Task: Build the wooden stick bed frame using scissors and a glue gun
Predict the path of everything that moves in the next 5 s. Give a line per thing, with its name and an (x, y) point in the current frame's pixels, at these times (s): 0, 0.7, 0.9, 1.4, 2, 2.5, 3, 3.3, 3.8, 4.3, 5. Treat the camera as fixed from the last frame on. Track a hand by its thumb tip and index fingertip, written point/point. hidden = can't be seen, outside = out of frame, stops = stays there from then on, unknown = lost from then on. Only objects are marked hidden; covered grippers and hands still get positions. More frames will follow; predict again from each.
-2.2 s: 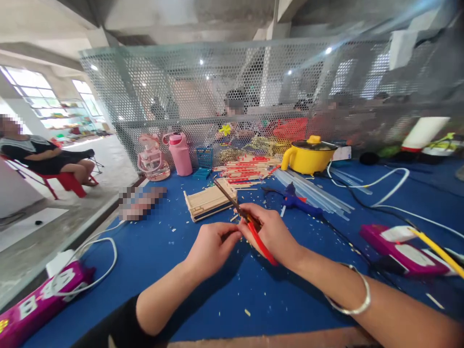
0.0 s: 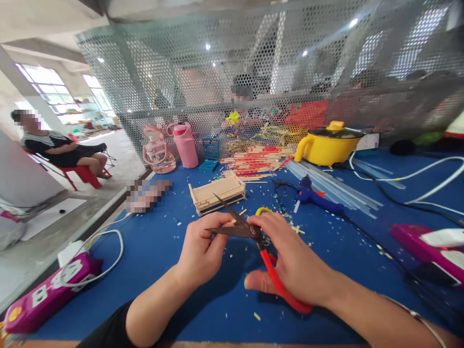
scissors with red and yellow handles: (260, 237) (259, 242) (259, 243) (260, 232) (258, 237) (259, 237) (259, 239) (259, 242) (260, 240) (264, 230) (392, 306)
short wooden stick piece: (241, 214) (240, 216) (239, 216) (240, 215) (240, 225) (240, 227) (241, 229) (242, 231) (240, 224) (237, 218) (257, 258)
left hand: (232, 224)/(241, 226) (244, 238)/(241, 250) (243, 241)/(239, 251) (235, 223)/(240, 221) (226, 230)/(241, 227) (231, 230)/(244, 229) (226, 235)/(243, 227) (224, 237)/(242, 228) (228, 230)/(243, 231) (238, 219)/(244, 224) (257, 261)/(259, 264)
right hand: (245, 286)/(249, 226) (250, 298)/(248, 229) (251, 303)/(248, 230) (245, 281)/(251, 222) (243, 293)/(250, 224) (246, 299)/(249, 221) (247, 304)/(249, 224) (248, 303)/(251, 227) (248, 280)/(251, 230) (247, 269)/(253, 218) (388, 291)/(403, 306)

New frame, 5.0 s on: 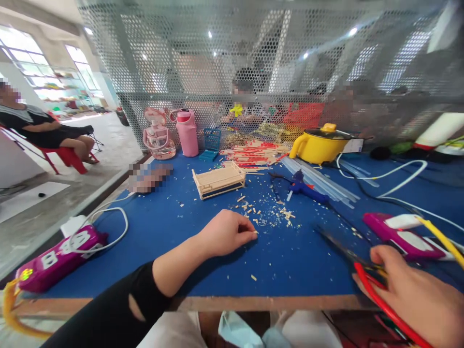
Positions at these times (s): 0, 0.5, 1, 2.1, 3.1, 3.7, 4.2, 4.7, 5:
scissors with red and yellow handles: (359, 265) (316, 235) stops
short wooden stick piece: (256, 233) (247, 208) hidden hidden hidden hidden hidden hidden hidden
left hand: (256, 235)/(257, 239) (253, 211)/(250, 217) (204, 173)/(205, 163) (213, 187)/(213, 165) (212, 187)/(211, 163) (211, 193)/(215, 169) (213, 192)/(216, 175) (214, 192)/(215, 170) (213, 191)/(214, 166)
right hand: (357, 257)/(366, 266) (272, 216)/(266, 211) (221, 184)/(221, 189) (216, 187)/(213, 184) (219, 186)/(213, 183) (297, 202)/(296, 206) (256, 206)/(253, 210) (221, 190)/(217, 192) (214, 189)/(211, 188)

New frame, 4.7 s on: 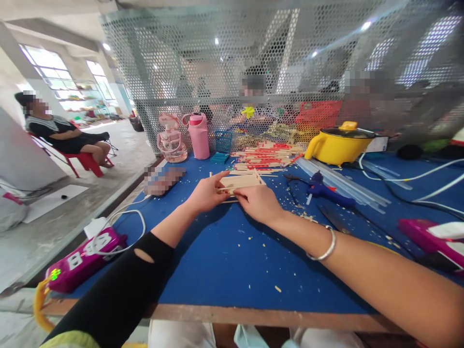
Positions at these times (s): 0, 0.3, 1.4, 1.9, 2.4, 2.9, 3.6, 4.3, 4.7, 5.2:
blue hot glue gun: (324, 191) (324, 191) (324, 191) (324, 191) (323, 185) (277, 188) (252, 192) (250, 190) (252, 190) (258, 188)
left hand: (230, 195)/(230, 172) (228, 194)/(228, 169) (251, 212)/(252, 198) (208, 176)/(213, 181) (201, 187)/(205, 193) (220, 201)/(214, 207) stops
right hand: (237, 194)/(232, 195) (229, 192)/(226, 191) (256, 207)/(258, 215) (301, 197)/(296, 191) (326, 189)/(330, 183) (277, 195)/(276, 204) (254, 198)/(254, 200) (253, 197)/(252, 193) (253, 196)/(251, 192) (259, 195)/(256, 192)

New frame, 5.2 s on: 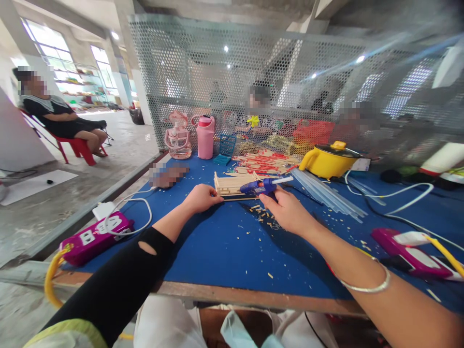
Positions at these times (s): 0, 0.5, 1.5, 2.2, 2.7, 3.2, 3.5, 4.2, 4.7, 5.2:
blue hot glue gun: (262, 188) (295, 175) (304, 196) stops
left hand: (223, 199)/(216, 202) (216, 195)/(215, 195) (239, 193)/(234, 163) (238, 200)/(241, 172) (237, 202)/(245, 176) (233, 197)/(227, 165) (225, 200)/(224, 182) (224, 197)/(225, 183) (224, 197)/(225, 183) (230, 194)/(225, 167)
right hand: (261, 194)/(258, 192) (289, 183)/(287, 171) (238, 188)/(233, 193) (236, 196)/(237, 200) (236, 201)/(237, 204) (240, 192)/(241, 196) (238, 192)/(236, 194) (235, 190)/(232, 192) (238, 192)/(236, 192) (304, 238)/(311, 252)

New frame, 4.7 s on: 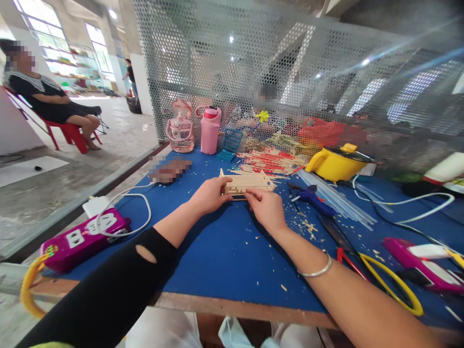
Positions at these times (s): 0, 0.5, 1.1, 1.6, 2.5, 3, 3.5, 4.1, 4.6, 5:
wooden stick bed frame: (245, 185) (250, 186) (255, 185) (254, 186) (248, 185) stops
short wooden stick piece: hidden hidden hidden hidden hidden hidden hidden hidden (276, 221) (265, 210)
left hand: (231, 197)/(232, 181) (239, 194)/(234, 164) (240, 196)/(248, 170) (245, 190)/(242, 161) (216, 160)/(211, 143) (238, 195)/(238, 169) (239, 199)/(241, 167) (258, 229)/(260, 235) (252, 214)/(248, 213) (264, 212)/(257, 216)
right hand: (246, 193)/(244, 192) (335, 255)/(342, 271) (297, 273)/(293, 283) (296, 277)/(292, 274) (312, 270)/(309, 285) unknown

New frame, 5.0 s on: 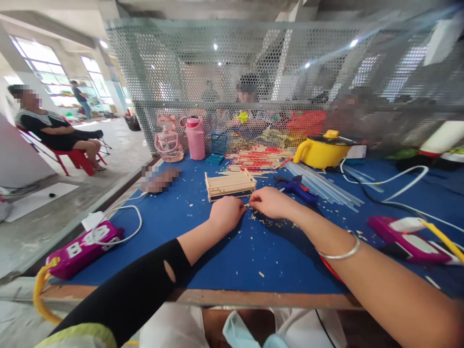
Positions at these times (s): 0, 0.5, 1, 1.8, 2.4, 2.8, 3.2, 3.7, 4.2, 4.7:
scissors with red and yellow handles: (323, 242) (323, 242) (323, 242) (320, 221) (313, 217) stops
left hand: (246, 207)/(242, 211) (237, 206)/(230, 210) (245, 206)/(233, 213) (238, 199)/(230, 208) (218, 199)/(216, 169) (220, 199)/(220, 171) (219, 194)/(222, 169) stops
right hand: (252, 203)/(252, 209) (235, 203)/(237, 212) (278, 206)/(284, 213) (338, 244)/(329, 242) (227, 216)/(226, 221) (228, 218)/(230, 222) (230, 187)/(229, 189) stops

